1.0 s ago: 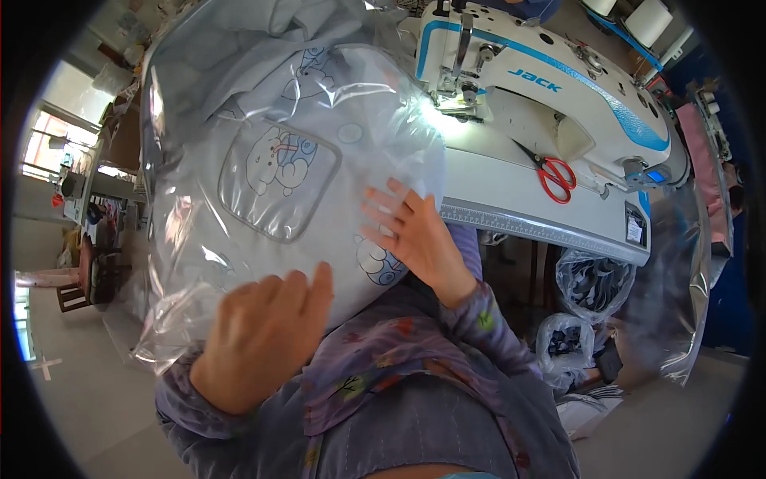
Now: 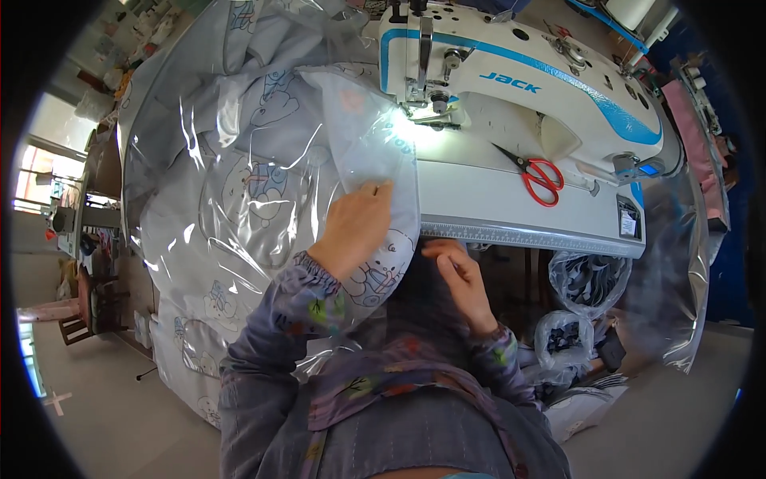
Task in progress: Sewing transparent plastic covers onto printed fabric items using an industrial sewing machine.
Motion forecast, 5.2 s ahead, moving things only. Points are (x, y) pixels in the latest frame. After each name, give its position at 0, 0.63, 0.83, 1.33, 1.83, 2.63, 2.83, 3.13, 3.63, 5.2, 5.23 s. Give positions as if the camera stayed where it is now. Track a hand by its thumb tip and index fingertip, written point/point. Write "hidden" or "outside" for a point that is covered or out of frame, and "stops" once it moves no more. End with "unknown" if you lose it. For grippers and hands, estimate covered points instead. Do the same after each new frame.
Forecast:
bear-print gray fabric with clear plastic cover: (275, 204) (276, 203) (278, 197) (278, 184) (279, 173) (283, 168) (285, 159) (277, 160) (307, 163) (275, 173) (276, 176)
left hand: (385, 210)/(386, 190) (394, 225)/(397, 198) (399, 214)/(404, 189) (404, 202)/(406, 175) (405, 198)/(410, 167) (400, 173)/(409, 150) (298, 167)/(287, 151) (266, 136)/(258, 120) (411, 256)/(423, 227) (405, 224)/(408, 213) (407, 216)/(411, 204)
right hand: (423, 271)/(411, 262) (374, 300)/(375, 256) (381, 293)/(380, 251) (385, 281)/(387, 238) (400, 269)/(398, 237) (396, 250)/(406, 206) (386, 248)/(397, 204) (364, 260)/(377, 221) (574, 281)/(576, 288) (413, 161)/(420, 167) (413, 161)/(420, 166)

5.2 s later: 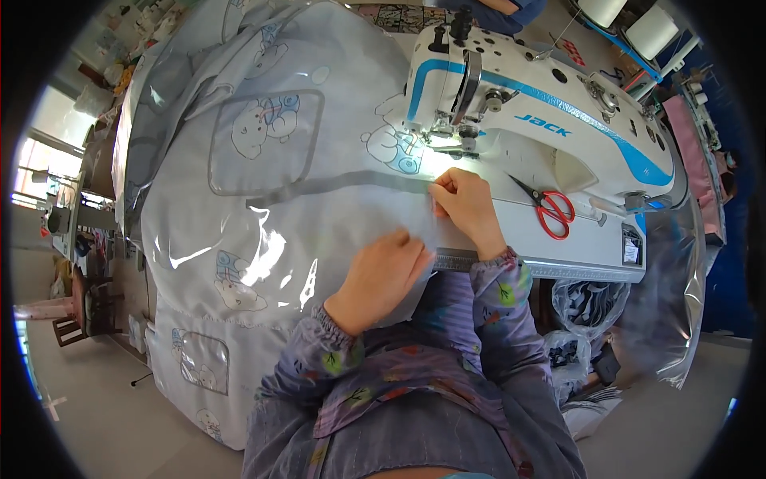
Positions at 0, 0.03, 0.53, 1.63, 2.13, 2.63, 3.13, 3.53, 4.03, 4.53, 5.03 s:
bear-print gray fabric with clear plastic cover: (287, 198) (288, 200) (287, 199) (288, 186) (289, 201) (293, 214) (286, 204) (285, 190) (289, 204) (284, 206) (270, 212)
red-handled scissors: (546, 207) (546, 207) (546, 207) (546, 207) (546, 207) (546, 207) (546, 207) (546, 207) (530, 229) (485, 303) (398, 296)
gray fabric strap: (341, 180) (342, 180) (337, 181) (324, 136) stops
left hand: (421, 254)/(425, 244) (423, 247)/(428, 234) (420, 216)/(424, 190) (419, 227)/(421, 208) (387, 260)/(392, 231) (371, 309)/(390, 281) (342, 322)/(354, 306) (343, 299)/(356, 282) (436, 301)/(447, 299) (439, 304)/(450, 304) (446, 335)/(455, 333)
right hand: (428, 187)/(435, 192) (429, 187)/(435, 192) (449, 241)/(453, 218) (441, 244)/(450, 204) (422, 288)/(416, 270) (422, 297)/(419, 300) (414, 314)/(419, 281) (427, 290)/(426, 257) (537, 241)/(532, 212) (480, 321)/(472, 303) (388, 313)/(391, 293)

